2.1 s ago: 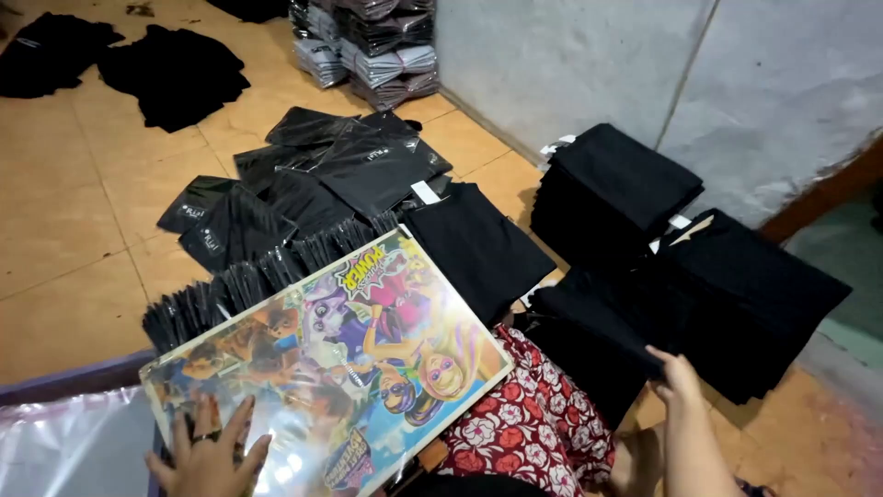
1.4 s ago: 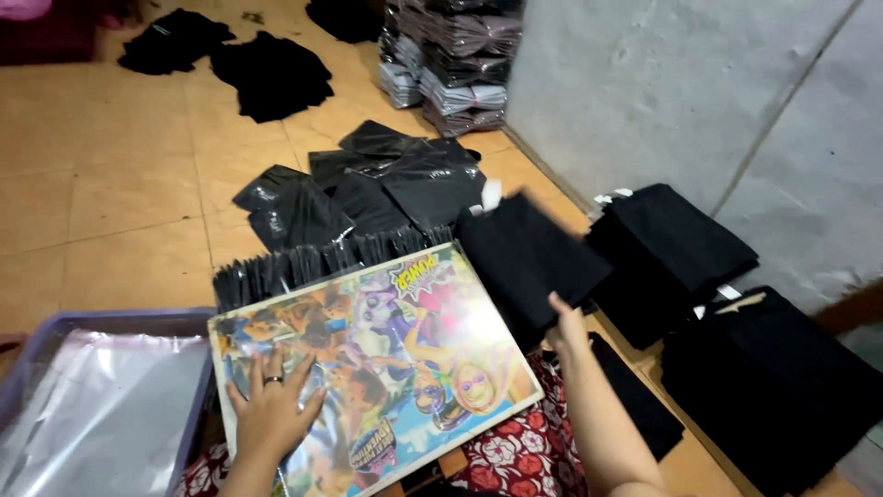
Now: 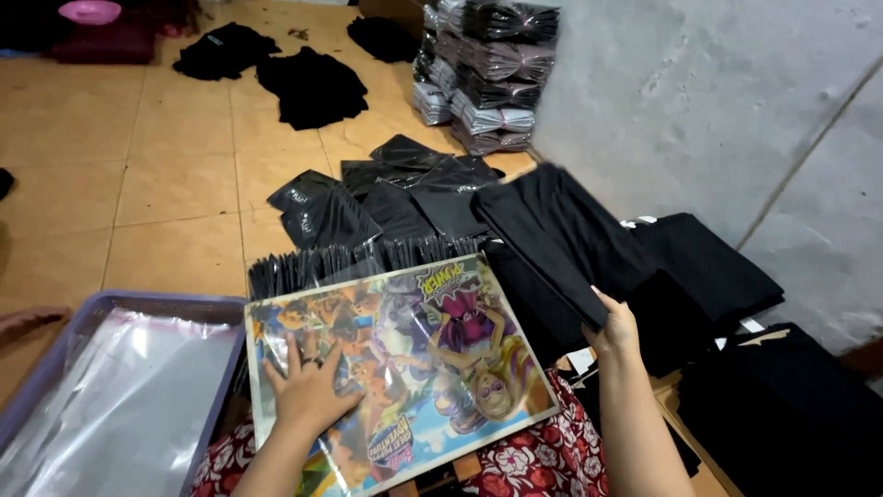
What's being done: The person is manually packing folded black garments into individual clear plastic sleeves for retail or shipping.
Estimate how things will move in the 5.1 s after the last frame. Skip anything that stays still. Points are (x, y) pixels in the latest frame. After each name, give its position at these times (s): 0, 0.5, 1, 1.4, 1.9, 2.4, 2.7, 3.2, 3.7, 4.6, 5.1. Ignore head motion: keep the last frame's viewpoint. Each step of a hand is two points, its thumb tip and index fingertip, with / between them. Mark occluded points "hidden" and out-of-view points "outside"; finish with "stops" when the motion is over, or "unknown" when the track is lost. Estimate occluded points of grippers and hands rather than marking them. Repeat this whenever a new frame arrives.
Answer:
folded black garment: (559, 251) (419, 371) (410, 389) (407, 392) (424, 388) (447, 352) (470, 380) (464, 403) (448, 405) (434, 408) (513, 365)
clear plastic sleeve: (352, 376) (352, 376) (352, 376) (352, 376) (352, 376) (352, 376) (352, 376) (352, 376) (352, 376) (355, 401) (354, 394)
left hand: (368, 392)/(340, 340) (317, 368)/(328, 366) (341, 375)/(309, 349) (348, 362)/(329, 349) (360, 329)/(346, 308) (356, 331)/(344, 289) (403, 357)/(383, 295) (420, 357)/(436, 375) (402, 336)/(429, 328) (412, 284)/(417, 291) (377, 415)/(371, 382)
right hand: (592, 289)/(601, 279) (478, 397)/(488, 389) (416, 338)/(438, 312) (410, 332)/(423, 319) (385, 333)/(373, 330) (437, 304)/(433, 289) (494, 335)/(485, 314) (479, 363)/(468, 334) (457, 364)/(442, 347) (446, 370)/(432, 362) (535, 300)/(527, 281)

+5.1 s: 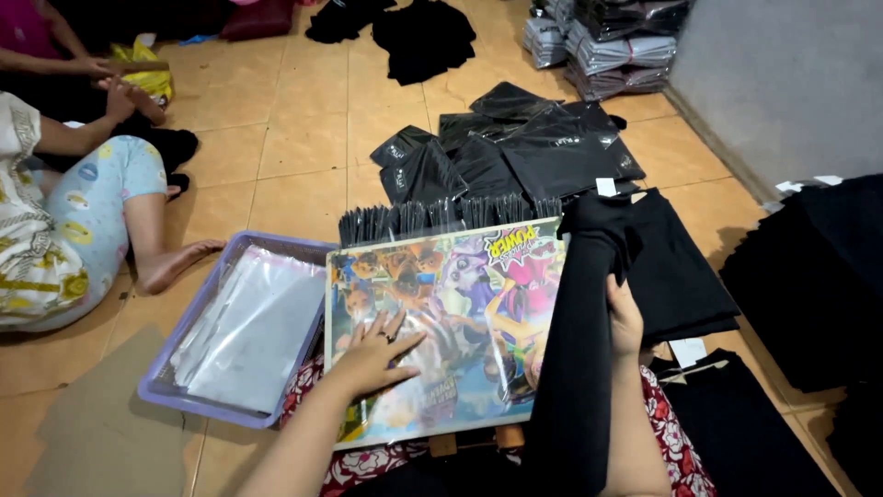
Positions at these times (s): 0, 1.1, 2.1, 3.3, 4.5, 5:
folded black garment: (582, 345) (483, 372) (477, 357) (462, 319) (453, 310) (459, 307)
clear plastic sleeve: (421, 345) (422, 350) (438, 302) (442, 262) (433, 249) (433, 249)
left hand: (419, 371)/(422, 338) (411, 284)/(417, 284) (479, 327)/(472, 292) (407, 299)/(394, 289) (390, 295)/(388, 292) (398, 295)/(390, 294)
right hand: (619, 277)/(612, 253) (481, 312)/(474, 297) (474, 293)/(476, 276) (451, 310)/(446, 289) (397, 313)/(384, 284) (428, 284)/(445, 239)

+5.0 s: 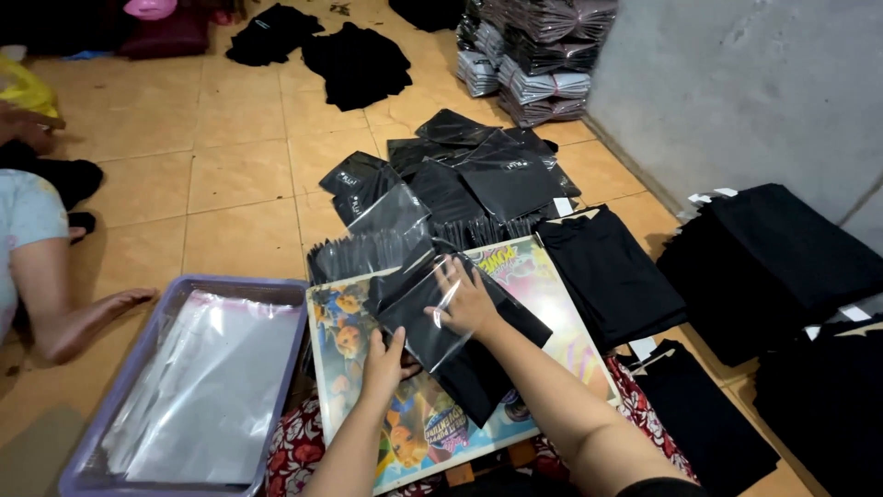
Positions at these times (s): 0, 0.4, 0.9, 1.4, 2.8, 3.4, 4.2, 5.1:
folded black garment: (458, 331) (457, 338) (453, 344) (453, 361) (469, 357) (416, 307) stops
clear plastic sleeve: (417, 276) (426, 284) (431, 282) (440, 296) (467, 344) (421, 317) stops
left hand: (399, 328)/(384, 327) (399, 345)/(382, 342) (403, 350)/(394, 364) (390, 391)/(382, 383) (327, 286)/(346, 287) (409, 418)/(411, 442) (472, 375)/(475, 343) (387, 414)/(400, 405)
right hand: (423, 312)/(434, 265) (513, 339)/(506, 340) (503, 321)/(502, 327) (512, 365)/(504, 361) (576, 225)/(563, 235) (519, 341)/(515, 336) (472, 405)/(481, 404) (686, 429)/(689, 419)

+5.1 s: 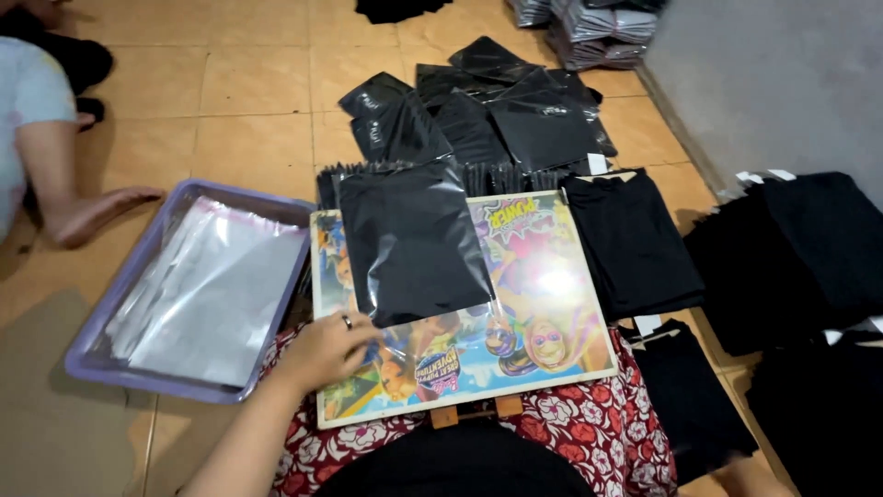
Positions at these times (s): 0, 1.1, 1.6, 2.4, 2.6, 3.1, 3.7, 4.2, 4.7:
folded black garment: (414, 246) (408, 250) (409, 251) (416, 253) (415, 251) (412, 255) (422, 264) (466, 252) (480, 308)
clear plastic sleeve: (417, 260) (410, 261) (411, 254) (416, 253) (415, 251) (412, 255) (422, 264) (466, 252) (480, 308)
left hand: (365, 345)/(380, 339) (359, 363)/(366, 349) (347, 339)/(356, 334) (352, 301)/(351, 306) (355, 298)/(352, 309) (340, 304)/(348, 279) (386, 341)/(402, 321) (379, 336)/(393, 309) (371, 327)/(378, 307)
right hand: (663, 407)/(668, 398) (486, 323)/(483, 313) (493, 309)/(485, 308) (486, 287)/(489, 294) (486, 282)/(490, 291) (491, 282)/(503, 275) (489, 300)/(497, 309) (546, 250)/(546, 244) (419, 393)/(412, 339)

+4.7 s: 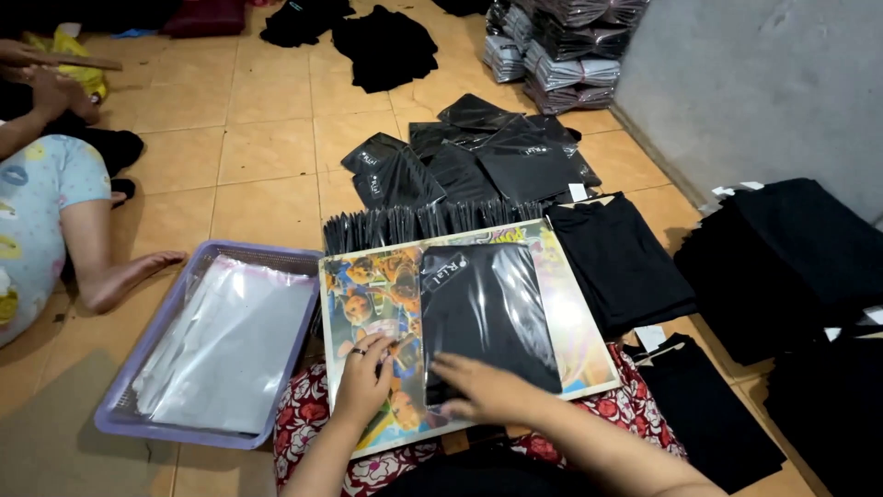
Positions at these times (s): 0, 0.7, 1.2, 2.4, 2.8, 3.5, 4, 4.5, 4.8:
folded black garment: (487, 322) (480, 352) (482, 345) (409, 194) stops
clear plastic sleeve: (487, 322) (480, 352) (482, 345) (409, 194) stops
left hand: (388, 356)/(394, 337) (504, 369)/(471, 309) (506, 366)/(475, 306) (378, 310)/(381, 292) (251, 367)/(250, 348) (250, 399)/(262, 393) (257, 380)/(258, 383) (180, 380)/(160, 366) (179, 376)/(154, 371)
right hand: (438, 411)/(428, 362) (459, 313)/(472, 266) (481, 301)/(482, 261) (470, 302)/(462, 281) (463, 302)/(458, 279) (461, 301)/(456, 279) (464, 301)/(457, 280) stops

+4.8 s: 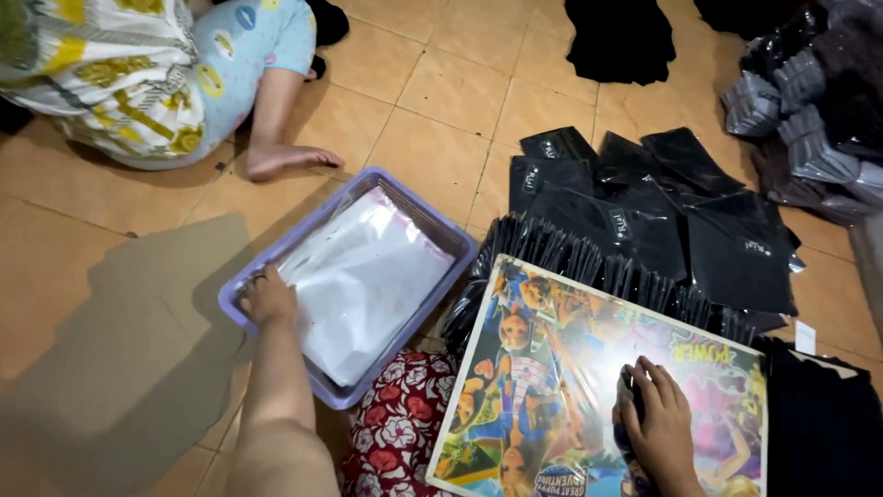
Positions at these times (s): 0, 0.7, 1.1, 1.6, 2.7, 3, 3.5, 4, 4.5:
bunch of clear plastic sleeves: (338, 255) (351, 258) (356, 254) (365, 250) (349, 214) (403, 218) (552, 427) (577, 382) (567, 368)
left hand: (293, 287)/(275, 272) (294, 289)/(304, 279) (308, 268)/(308, 259) (301, 261)/(305, 262) (289, 225)/(296, 210) (318, 226)/(322, 220) (494, 344)/(495, 344) (597, 443)/(598, 386) (590, 452)/(600, 403)
right hand: (627, 397)/(628, 368) (626, 397)/(629, 368) (625, 397)/(626, 367) (626, 398)/(626, 367) (624, 397)/(627, 366) (620, 399)/(635, 365) (645, 449)/(654, 406) (637, 435)/(635, 420) (573, 470)/(555, 472)

